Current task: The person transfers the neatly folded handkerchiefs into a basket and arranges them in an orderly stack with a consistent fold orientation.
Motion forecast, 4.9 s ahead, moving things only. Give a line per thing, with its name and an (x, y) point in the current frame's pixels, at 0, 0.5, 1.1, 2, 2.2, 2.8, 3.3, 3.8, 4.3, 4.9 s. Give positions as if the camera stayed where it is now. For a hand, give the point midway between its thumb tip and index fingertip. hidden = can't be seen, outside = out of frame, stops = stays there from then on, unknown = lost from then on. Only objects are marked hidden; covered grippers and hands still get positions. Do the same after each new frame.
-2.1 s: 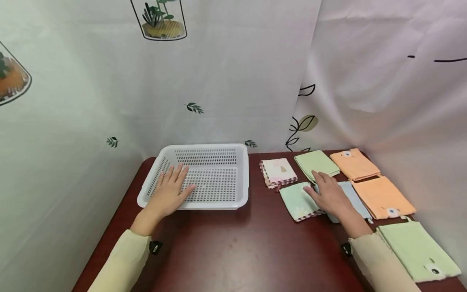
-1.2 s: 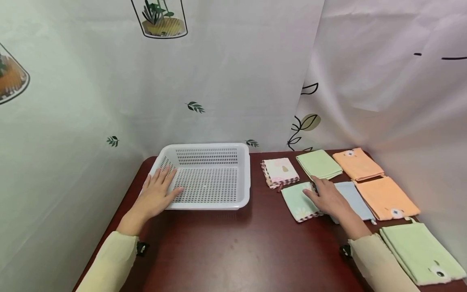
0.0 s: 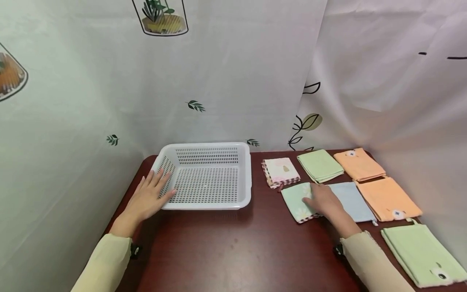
mint green handkerchief with striped trim: (301, 202) (301, 202) (300, 202) (300, 202) (300, 202) (300, 203) (300, 204) (298, 202) (295, 199) (292, 192)
right hand: (307, 194) (309, 196) (309, 200) (308, 196) (309, 196) (310, 199) (308, 198) (305, 192) (299, 190) (295, 184)

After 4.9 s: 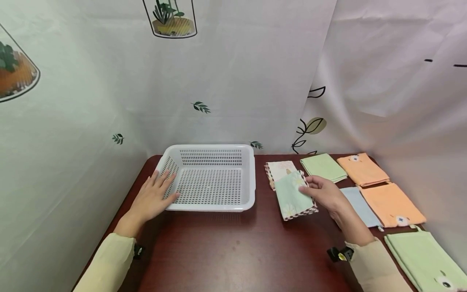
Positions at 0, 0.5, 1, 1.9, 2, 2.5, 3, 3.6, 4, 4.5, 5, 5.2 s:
mint green handkerchief with striped trim: (296, 195) (290, 188) (282, 180) (262, 160) (259, 159) (241, 155) (226, 158) (217, 161) (212, 164) (209, 165) (206, 168) (205, 170)
right hand: (299, 187) (293, 179) (286, 171) (268, 150) (264, 148) (245, 145) (228, 148) (219, 152) (215, 154) (210, 157) (208, 162) (206, 163)

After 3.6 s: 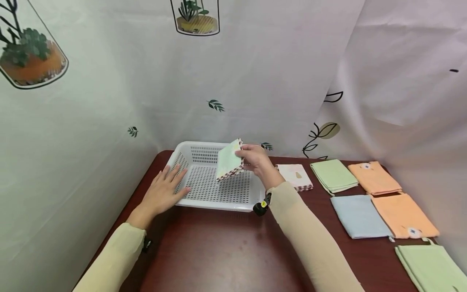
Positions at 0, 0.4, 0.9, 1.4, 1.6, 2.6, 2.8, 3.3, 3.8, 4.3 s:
mint green handkerchief with striped trim: (230, 160) (225, 162) (221, 163) (219, 166) (217, 168) (215, 173) (215, 174) (217, 179) stops
right hand: (232, 150) (228, 153) (223, 156) (220, 160) (218, 161) (216, 168) (216, 170) (225, 167) (229, 159) (231, 157)

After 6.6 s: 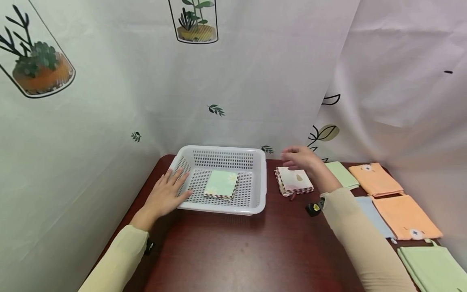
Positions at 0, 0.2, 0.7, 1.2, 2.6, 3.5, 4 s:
right hand: (280, 154) (283, 155) (291, 160) (295, 163) (306, 170) (304, 177) (303, 182)

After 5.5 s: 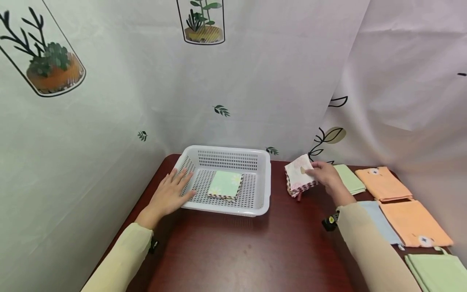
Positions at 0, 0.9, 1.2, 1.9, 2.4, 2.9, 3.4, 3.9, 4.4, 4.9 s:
pink and white handkerchief with striped trim: (301, 174) (301, 168) (300, 166) (298, 160) (294, 155) (290, 152) (285, 149) (280, 148) (275, 149) (269, 148)
right hand: (307, 169) (306, 162) (306, 159) (304, 153) (300, 149) (296, 145) (292, 143) (286, 142) (281, 141) (275, 142)

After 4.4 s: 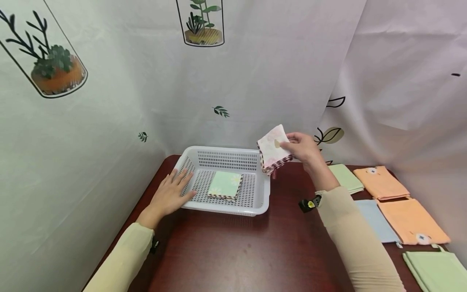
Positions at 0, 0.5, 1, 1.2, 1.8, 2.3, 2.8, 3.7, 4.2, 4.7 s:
pink and white handkerchief with striped trim: (274, 148) (268, 148) (263, 150) (260, 151) (252, 154) (247, 157) (238, 161) (228, 164) (224, 169) (220, 170)
right hand: (280, 141) (274, 142) (268, 144) (265, 145) (256, 148) (248, 151) (239, 155) (228, 159) (225, 165) (221, 167)

